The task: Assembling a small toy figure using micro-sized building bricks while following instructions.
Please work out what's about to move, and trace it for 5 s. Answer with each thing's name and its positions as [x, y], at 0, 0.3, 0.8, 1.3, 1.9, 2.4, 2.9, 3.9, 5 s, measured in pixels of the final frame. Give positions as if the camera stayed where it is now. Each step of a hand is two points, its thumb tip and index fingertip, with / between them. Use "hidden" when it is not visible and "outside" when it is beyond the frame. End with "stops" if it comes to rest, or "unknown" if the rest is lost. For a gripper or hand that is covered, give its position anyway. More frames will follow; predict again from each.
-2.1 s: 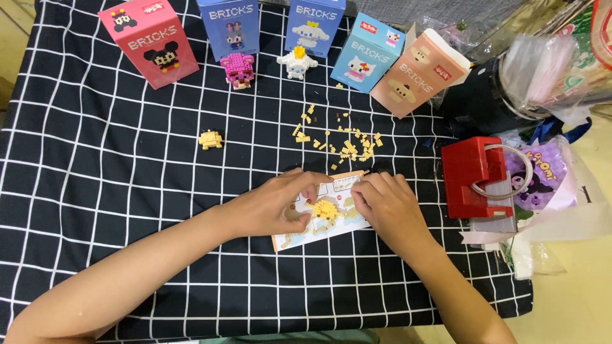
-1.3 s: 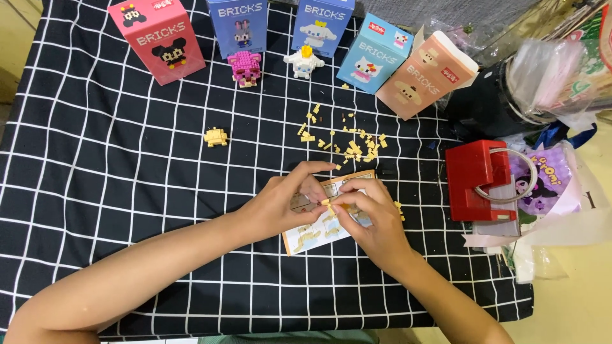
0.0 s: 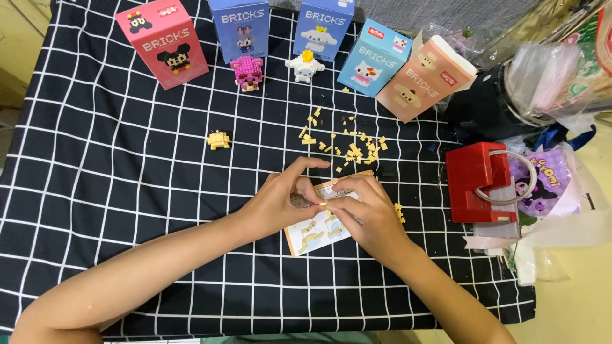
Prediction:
partly built yellow brick figure head: [325, 204] [338, 198] [336, 204] [341, 211] [339, 213] [335, 196] [331, 198] [328, 199] [326, 198]
left hand: [321, 211]/[327, 169] [320, 204]/[323, 165] [328, 208]/[335, 194] [331, 217]/[338, 203] [333, 217]/[337, 202] [318, 200]/[322, 199] [319, 203]/[319, 200] [317, 201]/[328, 196] [320, 238]/[328, 187]
right hand: [334, 207]/[326, 206] [337, 218]/[342, 177] [338, 211]/[336, 199] [336, 215]/[336, 205] [336, 214]/[338, 210] [345, 216]/[346, 187] [349, 205]/[342, 197] [347, 200]/[337, 198] [347, 204]/[339, 205]

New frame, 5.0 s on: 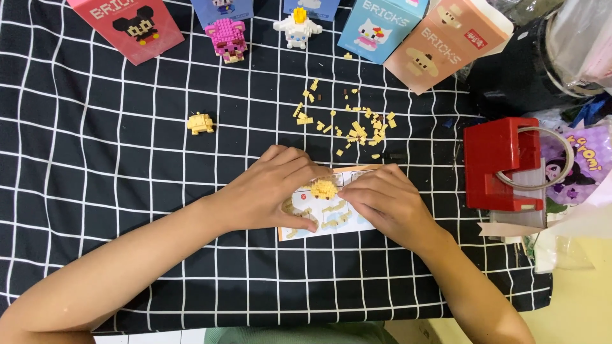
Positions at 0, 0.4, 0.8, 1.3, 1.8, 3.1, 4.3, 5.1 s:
tiny yellow brick: hidden hidden [400, 207] [401, 205] [353, 202] [339, 191] hidden hidden
left hand: [317, 235]/[326, 177] [317, 223]/[322, 180] [314, 202]/[325, 179] [312, 202]/[327, 182] [329, 209]/[331, 185] [333, 211]/[337, 187] [325, 200]/[332, 188] [330, 207]/[329, 192]
right hand: [347, 197]/[338, 198] [385, 194]/[376, 187] [403, 216]/[394, 205] [402, 214]/[404, 213] [350, 210]/[352, 200] [337, 201]/[341, 187] [332, 204]/[332, 202] [337, 202]/[337, 197]

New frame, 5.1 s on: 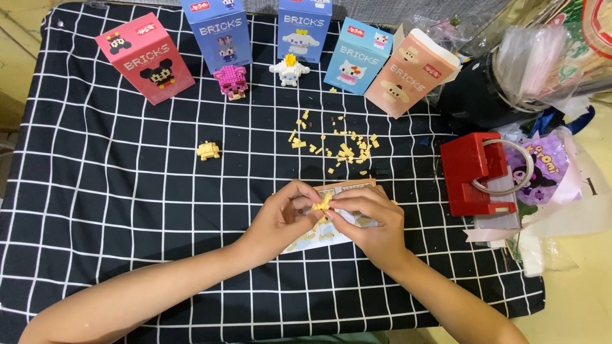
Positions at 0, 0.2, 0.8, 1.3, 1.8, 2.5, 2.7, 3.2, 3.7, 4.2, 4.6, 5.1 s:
tiny yellow brick: hidden hidden hidden hidden hidden [393, 215] [397, 197] [339, 228] [323, 226] hidden hidden hidden
left hand: [323, 216]/[322, 203] [325, 223]/[321, 207] [326, 222]/[322, 201] [325, 228]/[323, 198] [322, 214]/[320, 185] [314, 200]/[313, 182] [316, 204]/[316, 184] [323, 216]/[328, 201] [325, 219]/[330, 206] [326, 224]/[330, 202] [320, 230]/[330, 207] [324, 230]/[330, 204]
right hand: [329, 210]/[328, 205] [326, 215]/[328, 209] [328, 221]/[330, 204] [330, 224]/[332, 212] [374, 195]/[369, 187] [395, 216]/[390, 209] [393, 209]/[394, 200] [338, 238]/[340, 238] [332, 230]/[325, 230] [338, 224]/[331, 212] [326, 232]/[339, 200] [326, 228]/[334, 189]

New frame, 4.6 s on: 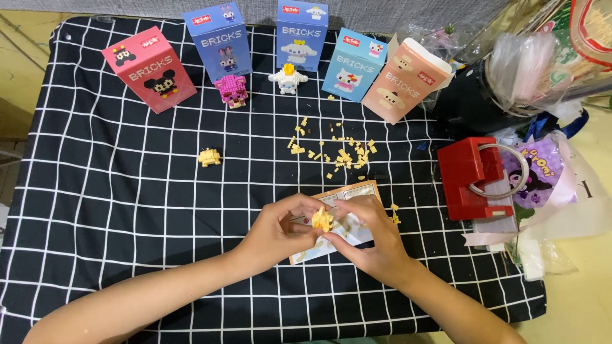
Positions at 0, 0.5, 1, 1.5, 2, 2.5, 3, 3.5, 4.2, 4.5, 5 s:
partly built yellow brick figure head: [322, 220] [320, 218] [327, 212] [325, 210] [326, 211] [325, 211] [316, 212] [313, 221] [300, 186] [304, 210] [293, 218]
left hand: [319, 234]/[329, 211] [323, 234]/[328, 208] [323, 227]/[329, 201] [323, 223]/[323, 196] [322, 225]/[321, 198] [319, 218]/[319, 195] [322, 223]/[323, 198] [326, 232]/[326, 211] [307, 196]/[309, 187] [306, 209]/[322, 195] [300, 210]/[306, 191]
right hand: [325, 236]/[337, 205] [325, 232]/[333, 194] [328, 232]/[333, 198] [326, 229]/[330, 197] [326, 228]/[331, 193] [335, 222]/[330, 200] [327, 234]/[334, 197] [327, 231]/[332, 199] [367, 229]/[357, 221] [346, 268]/[328, 229] [334, 276]/[322, 231]

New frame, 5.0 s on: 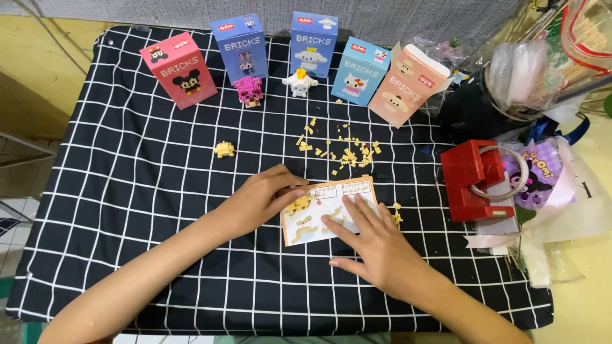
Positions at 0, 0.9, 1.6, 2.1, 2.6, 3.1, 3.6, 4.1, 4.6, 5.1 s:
partly built yellow brick figure head: [297, 204] [294, 197] [295, 197] [295, 196] [294, 194] [293, 195] [293, 194] [294, 195] [305, 206] [312, 214]
tiny yellow brick: hidden hidden hidden hidden hidden hidden [399, 211] [399, 209] [384, 212] [327, 219]
left hand: [303, 196]/[311, 181] [296, 211]/[300, 189] [298, 236]/[296, 193] [293, 236]/[300, 186] [289, 229]/[298, 182] [288, 229]/[298, 184] [293, 226]/[296, 187] [292, 207]/[298, 188] [304, 225]/[308, 196] [307, 224]/[307, 209]
right hand: [334, 264]/[323, 219] [390, 227]/[377, 209] [396, 223]/[390, 217] [367, 235]/[355, 225] [360, 242]/[348, 226] [381, 229]/[367, 214] [407, 218]/[400, 214] [404, 218]/[398, 211] [389, 225]/[384, 211] [332, 221]/[328, 226]

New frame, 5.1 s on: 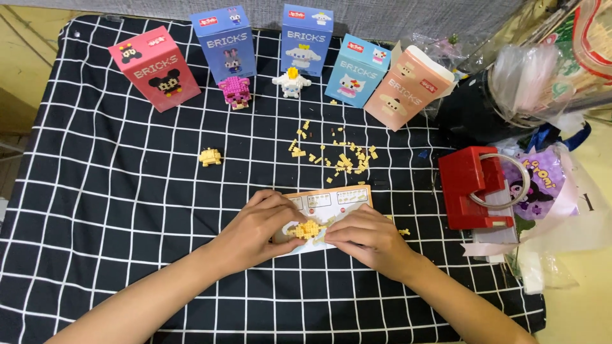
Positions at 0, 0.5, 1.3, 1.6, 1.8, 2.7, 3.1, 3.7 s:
left hand: [301, 240]/[301, 224] [304, 240]/[300, 234] [299, 238]/[302, 236] [295, 236]/[306, 232] [297, 237]/[305, 231] [304, 240]/[300, 229] [301, 237]/[298, 223] [299, 236]/[301, 219]
right hand: [329, 237]/[325, 243] [318, 237]/[314, 241] [316, 237]/[314, 238] [323, 241]/[317, 236] [324, 240]/[317, 235] [366, 219]/[354, 212] [404, 226]/[392, 219] [401, 235]/[399, 235]

